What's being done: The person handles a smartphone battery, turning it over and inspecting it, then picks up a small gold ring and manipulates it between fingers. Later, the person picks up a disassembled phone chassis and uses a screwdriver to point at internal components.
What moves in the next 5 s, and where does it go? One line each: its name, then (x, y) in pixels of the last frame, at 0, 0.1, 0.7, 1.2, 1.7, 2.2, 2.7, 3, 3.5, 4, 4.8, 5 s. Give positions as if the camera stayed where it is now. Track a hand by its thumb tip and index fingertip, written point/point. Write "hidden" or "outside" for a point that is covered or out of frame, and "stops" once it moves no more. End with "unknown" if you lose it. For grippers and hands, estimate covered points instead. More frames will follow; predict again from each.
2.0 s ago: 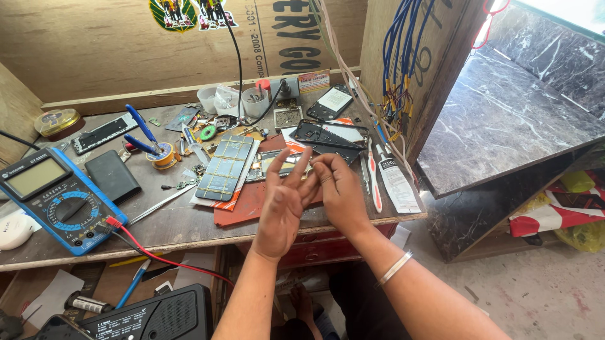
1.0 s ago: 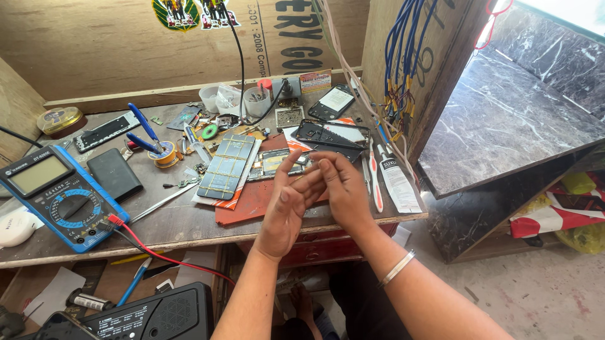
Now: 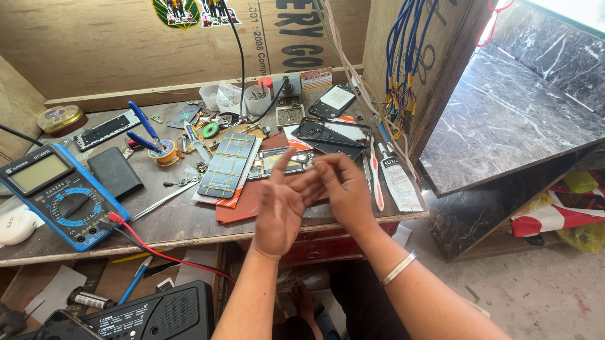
left hand: (262, 181)/(296, 149) (264, 180)/(297, 148) (263, 171)/(300, 150) (245, 170)/(287, 145) (297, 185)/(290, 147) (333, 200)/(310, 151) (336, 202)/(311, 155) (334, 205)/(312, 156) (279, 178)/(265, 154) (237, 175)/(263, 151) (208, 187)/(258, 149) (208, 187)/(258, 149)
right hand: (327, 165)/(318, 169) (327, 163)/(317, 167) (342, 156)/(334, 166) (322, 162)/(320, 158) (317, 167)/(319, 164) (323, 170)/(323, 170) (320, 169)/(320, 172) (320, 173)/(323, 176) (339, 177)/(334, 188) (318, 171)/(324, 159) (287, 228)/(290, 221) (287, 223)/(291, 216)

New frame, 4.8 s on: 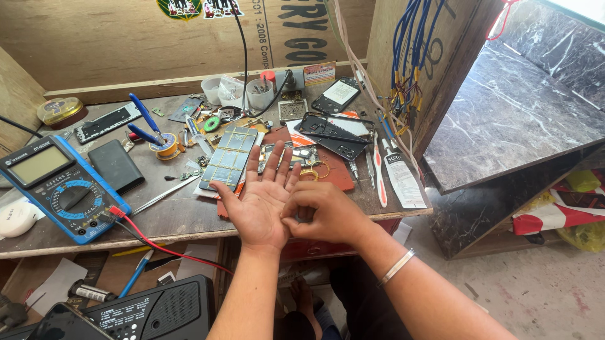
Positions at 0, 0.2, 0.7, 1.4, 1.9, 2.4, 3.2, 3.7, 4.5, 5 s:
black hollow phone frame: (335, 128) (335, 128) (335, 128) (335, 128) (335, 128) (339, 134) (337, 131) (324, 166) (318, 173) (317, 174)
left hand: (210, 181)/(260, 143) (209, 181)/(260, 144) (232, 173)/(265, 152) (267, 184)/(281, 167) (277, 184)/(288, 170) (277, 184)/(286, 168) (276, 185)/(285, 169) (268, 183)/(282, 161) (294, 188)/(297, 180) (293, 187)/(296, 181)
right hand: (288, 224)/(291, 216) (288, 219)/(292, 211) (296, 203)/(294, 197) (311, 202)/(310, 195) (348, 162)/(348, 135) (345, 150)/(350, 111) (344, 152)/(352, 108) (352, 166)/(327, 167) (352, 167)/(312, 184) (349, 168)/(307, 185)

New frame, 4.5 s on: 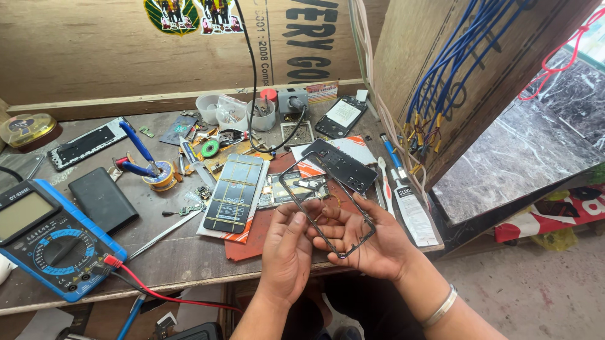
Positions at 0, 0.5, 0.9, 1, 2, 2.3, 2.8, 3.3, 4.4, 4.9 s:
black hollow phone frame: (327, 204) (326, 205) (325, 205) (325, 205) (325, 206) (325, 206) (326, 207) (326, 208) (375, 172) (334, 158)
right hand: (358, 193)/(316, 209) (354, 194)/(311, 211) (355, 194)/(310, 211) (355, 194)/(310, 210) (356, 196)/(321, 213) (355, 196)/(317, 213) (358, 199)/(315, 213) (356, 199)/(317, 215) (406, 184)/(370, 181) (332, 176)/(351, 148)

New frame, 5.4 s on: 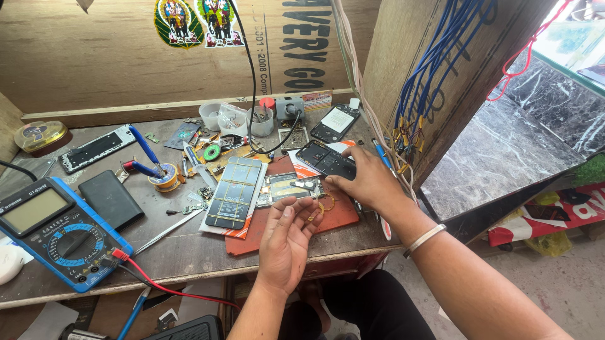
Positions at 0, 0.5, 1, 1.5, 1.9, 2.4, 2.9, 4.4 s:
phone chassis with rubber-banded screen: (233, 193) (233, 193) (233, 193) (233, 193) (232, 182) (228, 184) (253, 203) (257, 191)
left hand: (288, 209)/(294, 199) (286, 210)/(291, 200) (286, 214)/(287, 202) (248, 214)/(224, 192) (242, 205)/(203, 170) (239, 204)/(195, 184) (222, 219)/(258, 185) (227, 186)/(268, 166)
right hand: (328, 181)/(347, 154) (325, 219)/(326, 212) (319, 217)/(316, 211) (315, 207)/(316, 209) (314, 208)/(314, 210) (316, 209)/(316, 210) (319, 206)/(319, 209) (322, 206)/(322, 208)

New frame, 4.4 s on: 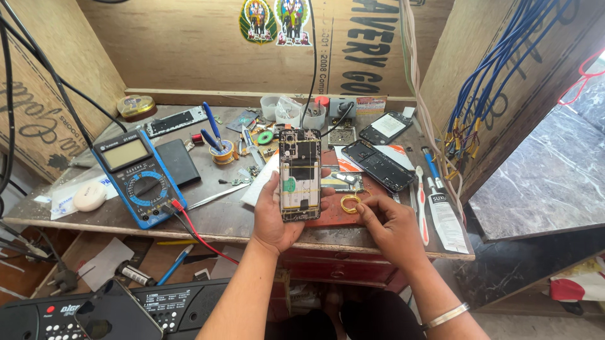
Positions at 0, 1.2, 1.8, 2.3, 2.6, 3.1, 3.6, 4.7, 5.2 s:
phone chassis with rubber-banded screen: (300, 175) (293, 173) (287, 176) stops
silver precision screwdriver: (396, 197) (396, 197) hidden hidden hidden hidden (409, 202) (428, 201) (433, 159)
left hand: (273, 169)/(313, 159) (263, 167)/(307, 156) (263, 174)/(301, 160) (266, 178)/(303, 164) (264, 178)/(302, 165) (259, 177)/(301, 164) stops
right hand: (360, 207)/(360, 211) (359, 207)/(359, 209) (385, 203)/(385, 197) (401, 212)/(414, 210) (401, 210)/(410, 206) (404, 212)/(418, 208) (409, 213)/(422, 215) (435, 219)/(446, 187) (413, 175)/(460, 149)

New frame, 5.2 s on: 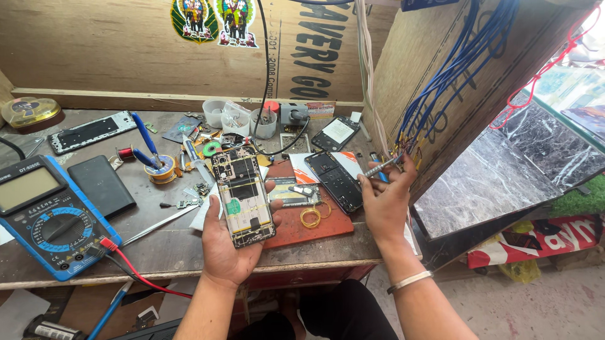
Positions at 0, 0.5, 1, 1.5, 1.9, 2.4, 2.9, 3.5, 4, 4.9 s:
silver precision screwdriver: (382, 166) (379, 166) (379, 167) (383, 191) (325, 216) (296, 224) (295, 225) (300, 226) (303, 223) (378, 178)
right hand: (362, 178)/(402, 153) (359, 178)/(391, 156) (360, 178)/(393, 156) (366, 197)/(406, 179) (317, 222)/(347, 199) (286, 231)/(312, 211) (282, 233)/(310, 211) (287, 230)/(314, 210) (291, 226)/(316, 210) (370, 182)/(387, 162)

